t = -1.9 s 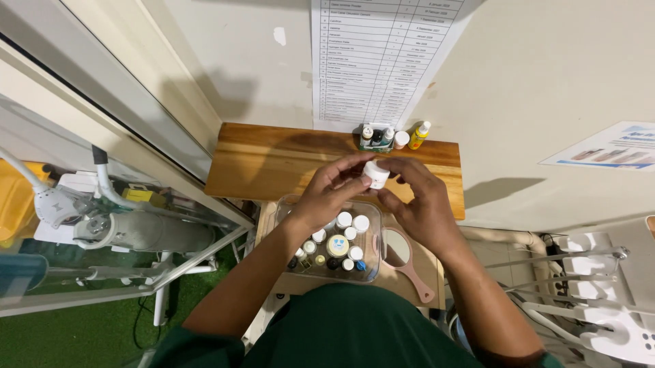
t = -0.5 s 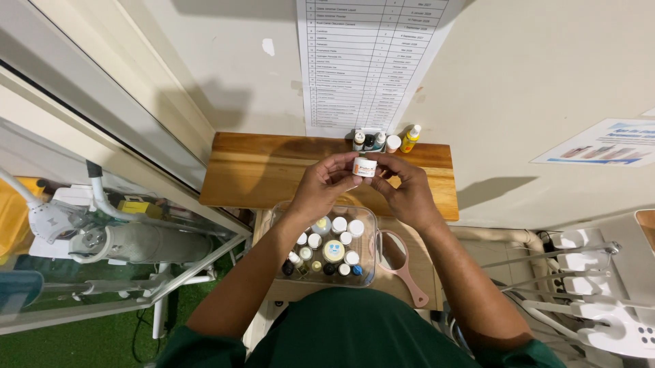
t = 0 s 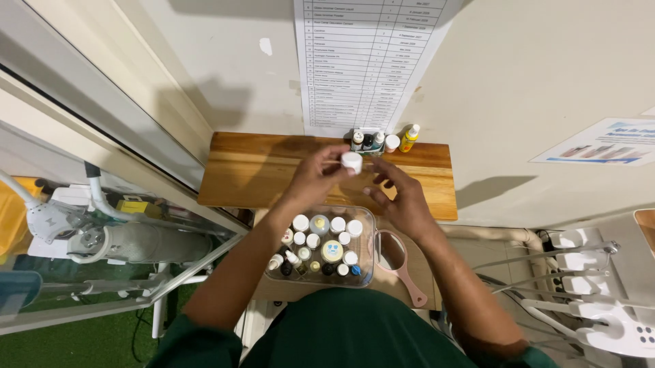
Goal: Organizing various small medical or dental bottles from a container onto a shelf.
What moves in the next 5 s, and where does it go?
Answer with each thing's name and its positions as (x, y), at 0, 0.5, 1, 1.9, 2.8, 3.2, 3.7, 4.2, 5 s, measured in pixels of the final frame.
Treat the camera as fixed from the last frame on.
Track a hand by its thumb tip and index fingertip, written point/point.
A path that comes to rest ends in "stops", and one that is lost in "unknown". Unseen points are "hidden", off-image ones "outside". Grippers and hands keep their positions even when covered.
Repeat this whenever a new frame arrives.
small white jar: (351, 163) (340, 147) (340, 146) (342, 145) (344, 143) (344, 143) (344, 143) (344, 143) hidden
white bottle with green label: (354, 228) (354, 228) (354, 228) (354, 228) (354, 228) (358, 218) (362, 206) (360, 179) (364, 164)
left hand: (353, 176)/(349, 150) (340, 154)/(338, 137) (338, 152)/(337, 138) (336, 151)/(342, 141) (358, 225)/(353, 214) (353, 234)/(350, 233) (357, 218)/(357, 195) (359, 177)/(364, 157) (351, 155)/(366, 137)
right hand: (365, 190)/(368, 162) (394, 203)/(397, 193) (395, 205)/(396, 195) (394, 206)/(396, 197) (396, 207)/(397, 199) (394, 207)/(396, 199) (385, 206)/(381, 193) (374, 195)/(366, 177) (367, 189)/(374, 162)

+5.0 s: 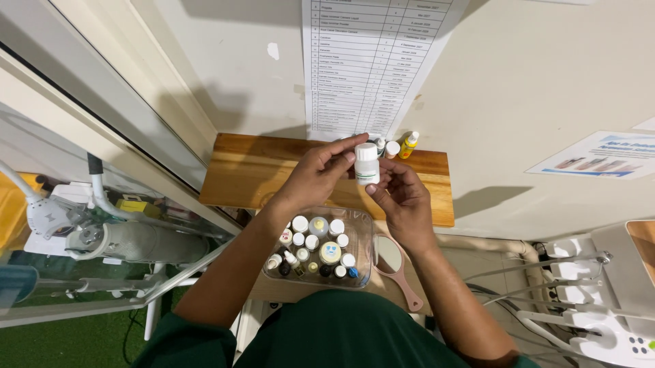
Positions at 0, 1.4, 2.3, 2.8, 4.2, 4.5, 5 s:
white bottle with green label: (366, 164) (380, 156) (383, 157) (382, 158) (370, 164) (370, 165) (322, 148)
left hand: (354, 155)/(369, 138) (367, 157)/(374, 132) (370, 157)/(378, 135) (369, 157)/(377, 134) (360, 160)/(370, 141) (366, 168)/(371, 143) (329, 159)/(324, 137)
right hand: (368, 188)/(376, 162) (387, 177)/(378, 158) (395, 175)/(377, 159) (394, 175)/(376, 161) (366, 189)/(380, 162) (363, 191)/(381, 165) (362, 205)/(362, 188)

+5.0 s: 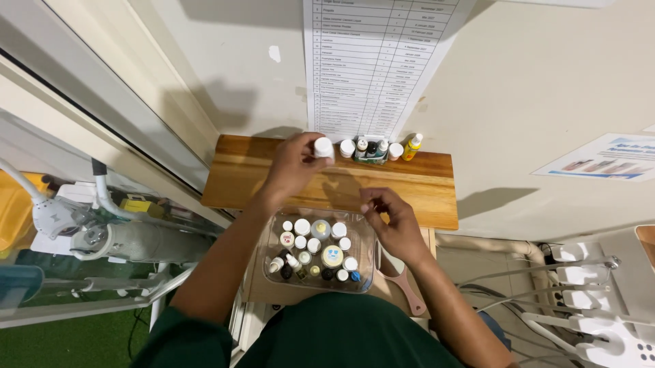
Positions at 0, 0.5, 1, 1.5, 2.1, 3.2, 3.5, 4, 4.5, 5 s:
translucent dropper bottle: (320, 229) (320, 229) (320, 229) (320, 229) (313, 232) (358, 162) (361, 162) (361, 167) (360, 179) (355, 196)
yellow dropper cap: (321, 228) (321, 228) (321, 228) (321, 228) hidden (368, 134) (369, 132) (369, 140) (363, 151) (358, 168)
left hand: (330, 161)/(325, 140) (334, 153)/(327, 137) (334, 153)/(325, 138) (325, 154)/(315, 138) (302, 178)/(295, 170) (337, 157)/(367, 159) (339, 155)/(371, 159) (339, 161)/(371, 167) (338, 173)/(373, 181) (334, 188)/(365, 196)
right hand: (364, 208)/(364, 191) (368, 218)/(366, 206) (366, 219)/(363, 208) (345, 234)/(339, 226) (325, 238)/(318, 228) (372, 135)/(369, 135) (378, 132)/(369, 132) (377, 138)/(363, 135) (370, 147)/(357, 150) (364, 164)/(358, 169)

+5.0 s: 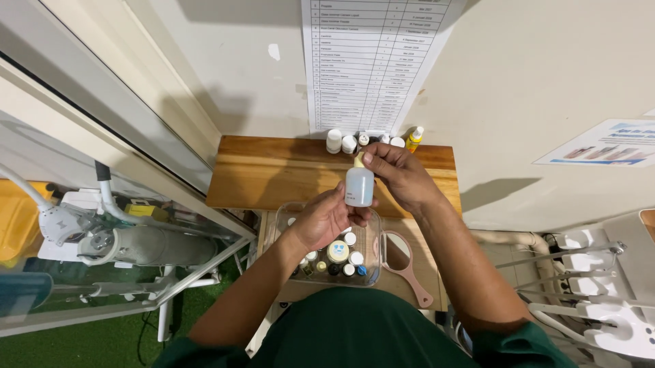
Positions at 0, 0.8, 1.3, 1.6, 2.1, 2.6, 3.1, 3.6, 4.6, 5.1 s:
yellow dropper cap: (360, 160) (363, 166) (368, 171) (374, 172) (376, 172) (372, 173) (405, 152) (406, 159) (375, 173) (369, 170)
left hand: (337, 181)/(368, 189) (349, 195)/(363, 184) (360, 200)/(360, 176) (364, 203)/(365, 178) (361, 199)/(369, 183) (358, 200)/(368, 186) (360, 207)/(368, 176) (364, 207)/(367, 172) (361, 200)/(365, 180) (366, 201)/(365, 176)
right hand: (366, 156)/(360, 161) (367, 165)/(363, 162) (369, 182)/(366, 166) (370, 185)/(368, 170) (373, 185)/(375, 153) (378, 182)/(364, 162) (406, 163)/(406, 144) (409, 170)/(410, 148) (382, 173)/(368, 168) (363, 177)/(388, 173)

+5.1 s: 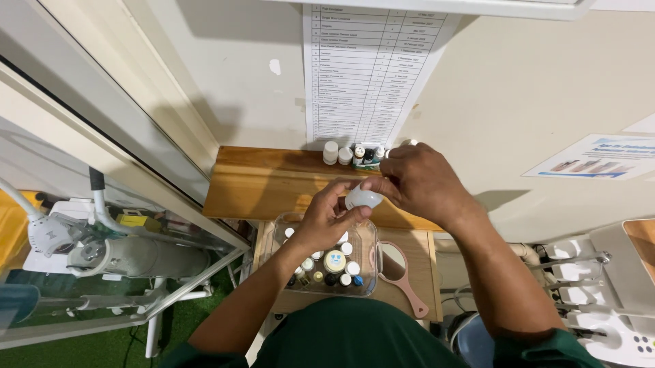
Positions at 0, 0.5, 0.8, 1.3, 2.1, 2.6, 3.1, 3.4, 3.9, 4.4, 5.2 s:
translucent dropper bottle: (362, 197) (353, 189) (348, 185) (347, 187) (311, 156) (314, 154) (313, 155) (312, 157) (318, 157) stops
yellow dropper cap: (371, 179) (365, 177) (356, 174) (331, 159) (310, 148) (314, 145) (313, 146) (311, 148) (318, 149) stops
glass bottle with cream lid: (335, 262) (335, 262) (335, 262) (335, 262) (335, 262) (335, 262) (335, 262) (335, 262) (339, 246) (366, 177) (374, 171)
left hand: (367, 209)/(365, 186) (363, 203)/(357, 177) (359, 200)/(351, 173) (360, 202)/(353, 177) (317, 164)/(308, 148) (320, 163)/(311, 149) (319, 164)/(305, 151) (314, 168)/(297, 151) (322, 180)/(321, 172) (362, 197)/(373, 175) (384, 203)/(369, 161)
right hand: (365, 185)/(389, 182) (356, 186)/(370, 172) (363, 185)/(359, 167) (358, 185)/(366, 173) (396, 199)/(400, 198) (389, 208)/(394, 205) (370, 224)/(371, 217) (339, 267)/(331, 251) (350, 258)/(336, 235) (376, 158)/(362, 146) (395, 153)/(372, 138)

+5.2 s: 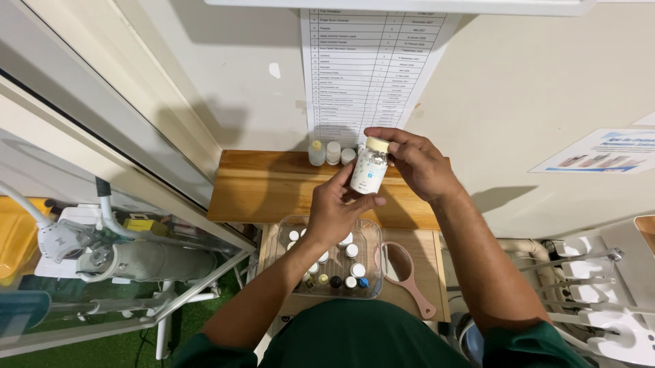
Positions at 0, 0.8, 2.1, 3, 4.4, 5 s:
glass bottle with cream lid: (370, 167) (371, 166) (360, 177) (348, 180) (297, 151) (294, 150)
left hand: (382, 198)/(366, 156) (384, 197)/(365, 158) (369, 200)/(350, 179) (326, 183)/(356, 185) (301, 163)/(292, 149) (284, 161)/(273, 146)
right hand: (391, 148)/(368, 134) (392, 141)/(367, 136) (379, 153)/(358, 143) (371, 164)/(356, 150) (374, 196)/(366, 188) (322, 250)/(308, 242)

